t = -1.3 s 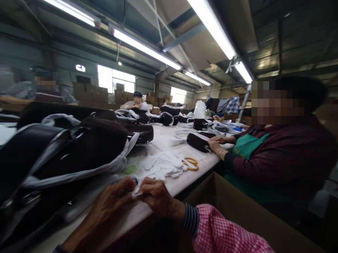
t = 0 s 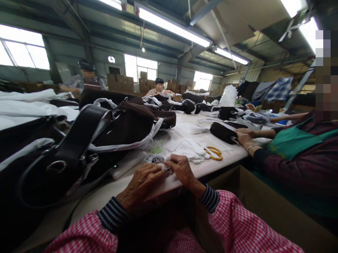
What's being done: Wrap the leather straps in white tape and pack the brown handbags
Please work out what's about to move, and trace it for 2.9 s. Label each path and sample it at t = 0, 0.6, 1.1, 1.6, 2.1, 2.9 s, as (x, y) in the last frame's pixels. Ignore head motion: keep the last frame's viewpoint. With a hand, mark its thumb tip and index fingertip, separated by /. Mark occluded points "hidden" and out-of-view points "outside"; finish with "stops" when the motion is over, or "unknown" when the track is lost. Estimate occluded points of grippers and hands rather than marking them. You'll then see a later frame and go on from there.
coiled leather strap in white wrap: (163, 167) (159, 166) (153, 172) (152, 172) (153, 172) (156, 173)
left hand: (162, 176)/(168, 175) (149, 166)/(149, 166) (151, 166)/(152, 162) (147, 169)/(151, 162) (147, 167)/(151, 163) (152, 168)/(156, 166)
right hand: (163, 162)/(166, 168) (166, 151)/(167, 151) (159, 166)/(153, 167) (159, 167)/(155, 167) (160, 165)/(157, 163) (161, 163)/(161, 162)

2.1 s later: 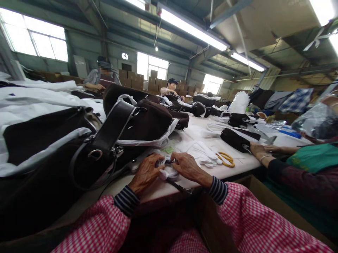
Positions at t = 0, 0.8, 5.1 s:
left hand: (164, 165)/(166, 161) (168, 166)/(171, 165) outside

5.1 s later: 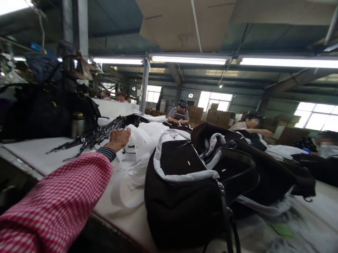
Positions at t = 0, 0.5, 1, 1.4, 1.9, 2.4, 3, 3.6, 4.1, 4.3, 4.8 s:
left hand: (133, 136)/(130, 133) (114, 119)/(104, 126) unknown

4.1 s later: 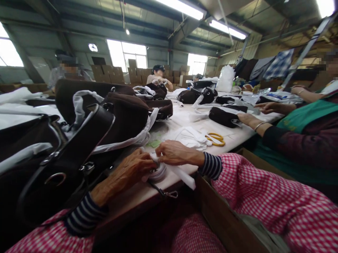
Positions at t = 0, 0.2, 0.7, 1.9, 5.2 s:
white tape strip: (178, 172) (170, 177) (172, 175) (149, 174) (157, 178)
left hand: (151, 169)/(156, 173) (150, 170)/(158, 170) (148, 170)/(153, 171) (145, 165)/(151, 159) unknown
right hand: (160, 159)/(160, 161) (154, 159)/(155, 158) (157, 161)/(158, 163) (157, 159)/(155, 157) (165, 165)/(166, 169)

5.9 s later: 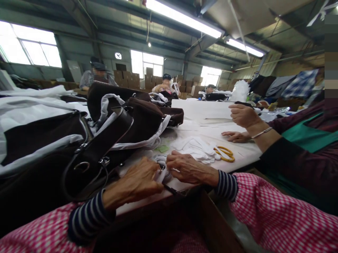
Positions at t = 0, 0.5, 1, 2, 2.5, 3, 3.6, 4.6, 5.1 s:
white tape strip: (160, 176) (155, 173) (153, 182) (156, 171) (157, 171) (155, 171) (157, 166) (156, 173) (155, 173)
left hand: (162, 181)/(158, 179) (159, 176)/(161, 175) (145, 181)/(147, 189) (149, 165)/(155, 165) (153, 172)/(152, 181) (151, 164)/(151, 169) (157, 165)/(157, 166) (161, 162)/(163, 160) (158, 163)/(159, 163)
right hand: (172, 171)/(173, 176) (168, 169)/(162, 171) (165, 171)/(163, 171) (164, 170)/(157, 165) (163, 170)/(157, 167) (164, 171)/(160, 169) (162, 170)/(160, 168) (162, 170)/(160, 170) (158, 170)/(160, 173)

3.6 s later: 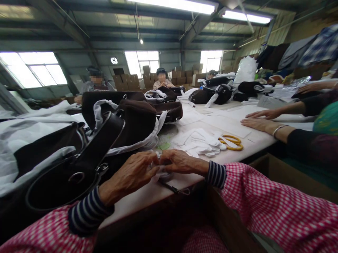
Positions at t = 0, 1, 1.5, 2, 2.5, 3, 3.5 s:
white tape strip: (157, 166) (156, 173) stops
left hand: (155, 165)/(156, 166) (159, 161)/(162, 159) (155, 163)/(157, 163) unknown
right hand: (162, 169)/(160, 167) (162, 169)/(161, 170) (156, 170)/(161, 172) (162, 169)/(166, 168) stops

